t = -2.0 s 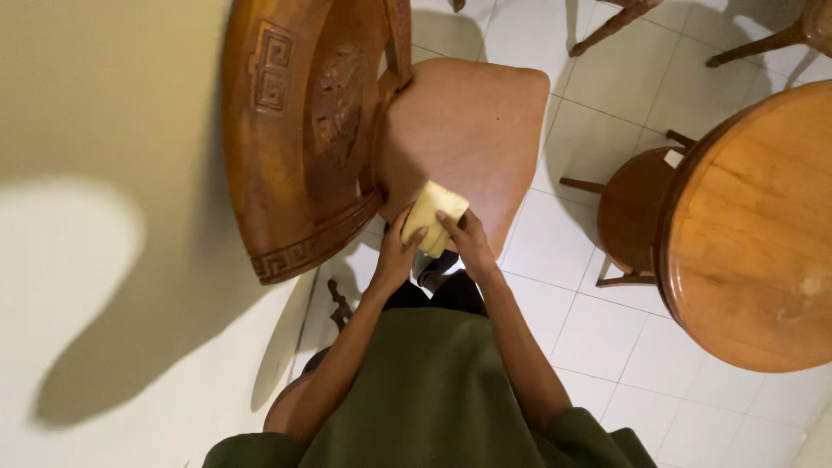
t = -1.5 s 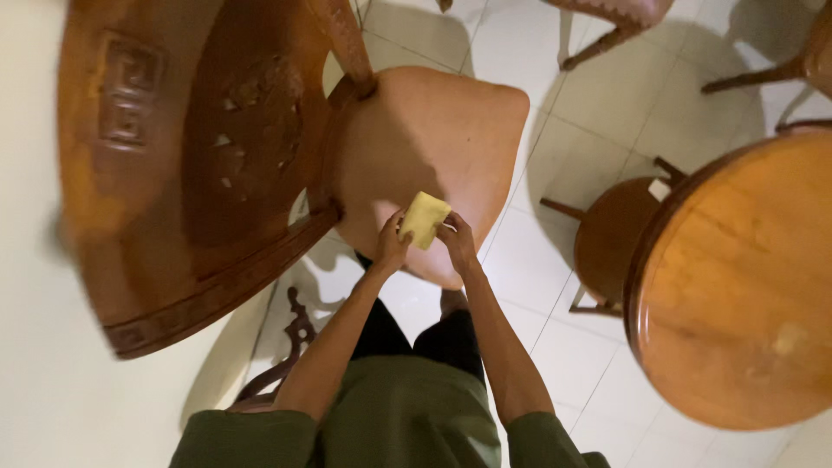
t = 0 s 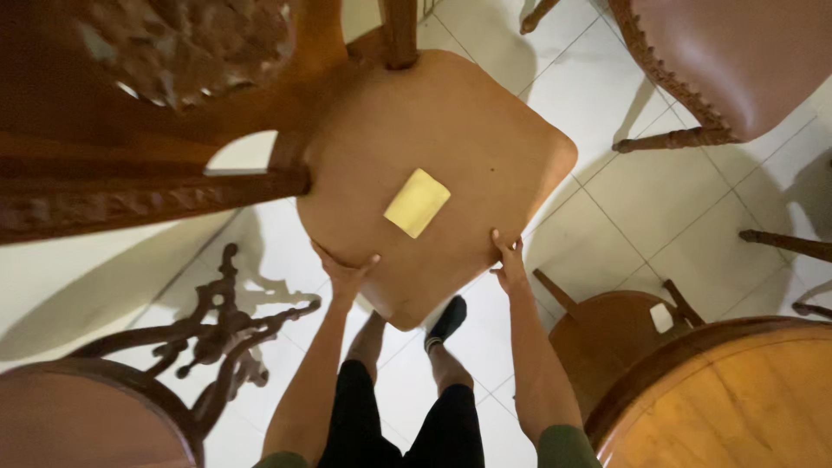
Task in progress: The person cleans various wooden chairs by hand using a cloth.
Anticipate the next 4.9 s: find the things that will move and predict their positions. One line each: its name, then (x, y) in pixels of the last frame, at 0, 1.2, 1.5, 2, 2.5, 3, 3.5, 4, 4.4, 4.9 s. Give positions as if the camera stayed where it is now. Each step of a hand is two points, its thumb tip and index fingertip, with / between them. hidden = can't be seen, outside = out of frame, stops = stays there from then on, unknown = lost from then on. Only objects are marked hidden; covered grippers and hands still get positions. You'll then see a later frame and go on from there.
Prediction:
folded yellow cloth: (417, 203) (417, 203) (417, 203) (417, 203) (448, 250) (375, 328) (340, 372) (228, 298) (89, 210) (181, 241)
carved wooden chair with tan padded seat: (364, 143) (404, 198) (407, 200) (407, 198) (392, 169) stops
left hand: (379, 255)/(310, 231) (416, 312)/(351, 284) (414, 312)/(348, 287) (407, 307)/(349, 281) (342, 314)/(325, 279) (317, 333)/(323, 304) (258, 444)/(284, 392) outside outside (32, 245)/(101, 224)
right hand: (495, 232)/(515, 232) (538, 293)/(554, 288) (541, 299)/(561, 293) (542, 297)/(582, 301) (441, 243)/(500, 252) (362, 352)/(367, 327) (307, 414)/(311, 379) (109, 320)/(155, 293) outside (85, 244)/(118, 213)

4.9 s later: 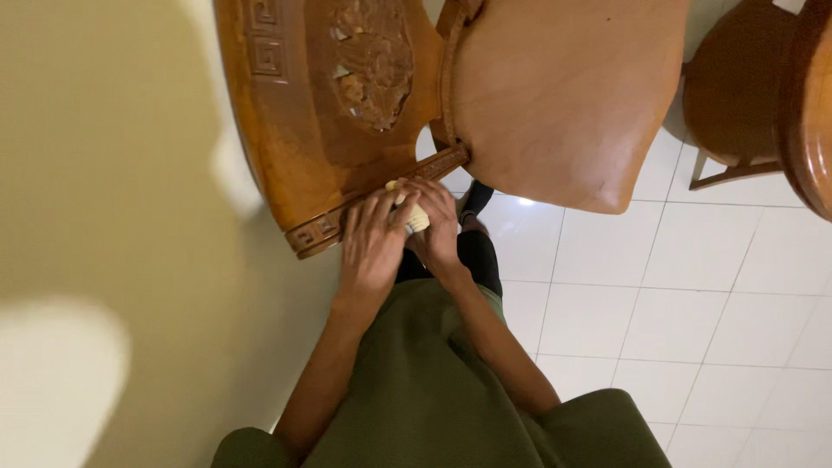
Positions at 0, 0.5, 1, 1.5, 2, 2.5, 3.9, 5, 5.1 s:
folded yellow cloth: (412, 212) (454, 187) (463, 177) (481, 159) (468, 155) (464, 159) (463, 156) (453, 169) (450, 173)
left hand: (391, 223)/(411, 188) (443, 223)/(447, 215) (458, 189)/(442, 178) (462, 180)/(449, 171) (461, 171)/(443, 157) (457, 172)/(433, 158) (459, 181)/(451, 162) (409, 233)/(415, 194) (405, 237)/(415, 198)
right hand: (400, 218)/(403, 188) (458, 199)/(458, 162) (466, 183)/(468, 160) (483, 165)/(484, 146) (473, 158)/(476, 141) (471, 164)/(468, 148) (467, 165)/(467, 142) (460, 176)/(457, 157) (453, 178)/(455, 160)

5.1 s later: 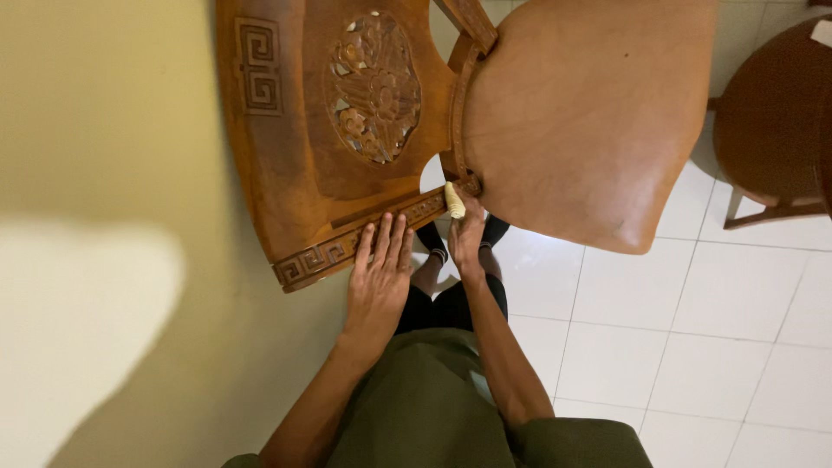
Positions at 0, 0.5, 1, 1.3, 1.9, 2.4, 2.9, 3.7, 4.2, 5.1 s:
folded yellow cloth: (454, 200) (436, 219) (435, 209) (414, 222) (359, 256) (342, 279) (294, 268) (325, 286) (321, 276) (346, 265)
left hand: (395, 268)/(407, 228) (413, 261)/(411, 228) (363, 271)/(374, 246) (327, 266)/(322, 240) (307, 262)/(308, 229) (279, 264)/(259, 227) (227, 290)/(241, 240) (248, 286)/(250, 235) (237, 298)/(244, 233) (279, 279)/(241, 238)
right hand: (454, 206)/(456, 188) (444, 230)/(433, 202) (441, 216)/(437, 193) (425, 239)/(413, 205) (364, 256)/(347, 232) (343, 280)/(325, 259) (297, 297)/(252, 275) (328, 297)/(301, 287) (322, 283)/(301, 273) (351, 268)/(335, 258)

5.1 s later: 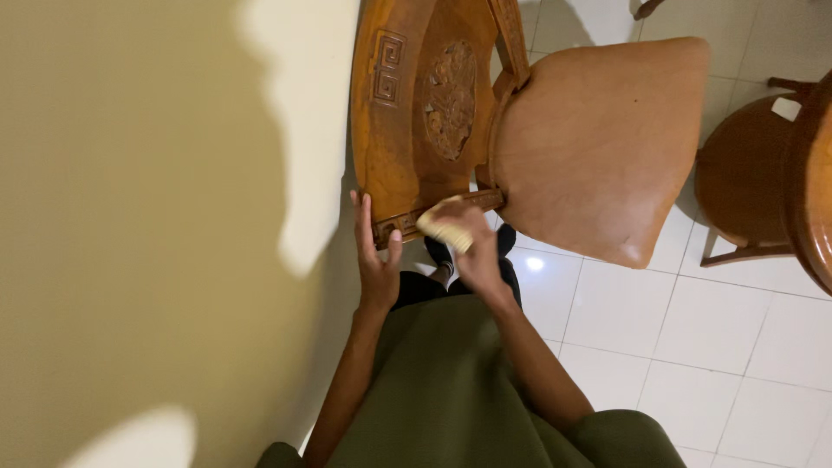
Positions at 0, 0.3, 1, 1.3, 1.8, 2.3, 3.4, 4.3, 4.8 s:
folded yellow cloth: (445, 226) (463, 205) (520, 229) (640, 255) outside outside outside outside outside
left hand: (396, 230)/(366, 196) (420, 228)/(396, 191) (505, 251)/(486, 200) (627, 269)/(609, 230) outside outside outside outside outside
right hand: (446, 230)/(439, 218) (472, 221)/(463, 192) (536, 228)/(526, 211) (672, 260)/(660, 242) outside outside outside outside outside

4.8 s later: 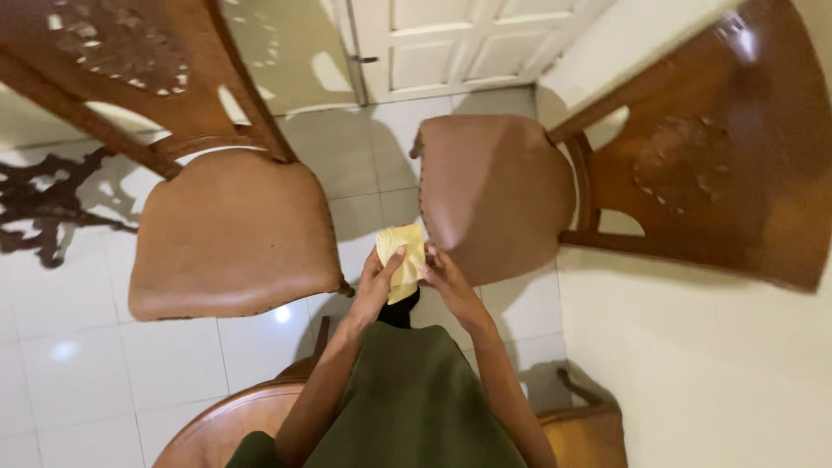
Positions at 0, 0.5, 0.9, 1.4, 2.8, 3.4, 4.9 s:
folded yellow cloth: (402, 259) (317, 164) (250, 116) (170, 42) outside outside outside
left hand: (401, 249)/(404, 231) (301, 177)/(266, 163) (235, 132)/(199, 78) (184, 51)/(156, 21) outside outside outside
right hand: (422, 266)/(420, 244) (322, 168)/(332, 154) (255, 104)/(266, 119) (232, 3)/(236, 37) outside outside outside

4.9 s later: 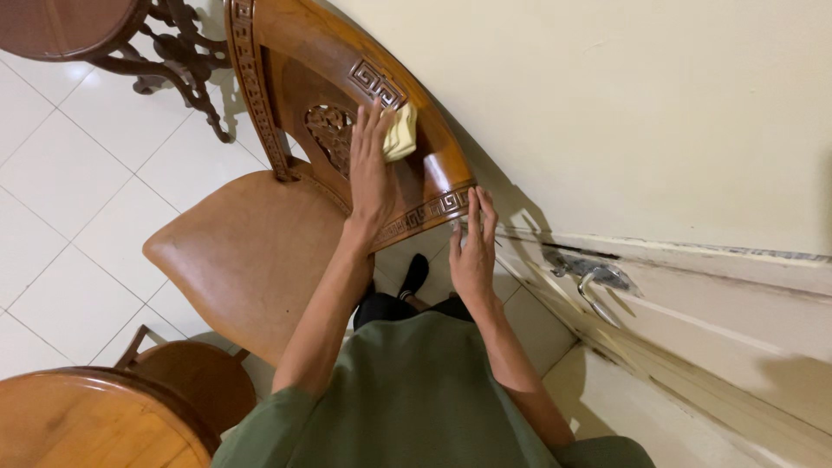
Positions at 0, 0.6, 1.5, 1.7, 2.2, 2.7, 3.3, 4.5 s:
folded yellow cloth: (398, 133) (426, 190) (445, 202) (442, 207) (461, 198) (449, 206) (455, 199) (446, 196)
left hand: (384, 151)/(391, 113) (422, 211)/(435, 175) (462, 229)/(469, 201) (460, 226)/(466, 206) (463, 232)/(480, 188) (460, 229)/(469, 201) (452, 221)/(474, 189) (453, 222)/(471, 193)
right hand: (458, 225)/(472, 188) (455, 232)/(470, 188) (471, 227)/(501, 190) (463, 230)/(492, 190) (459, 229)/(492, 195) (442, 234)/(500, 195) (444, 231)/(493, 191) (433, 220)/(492, 179)

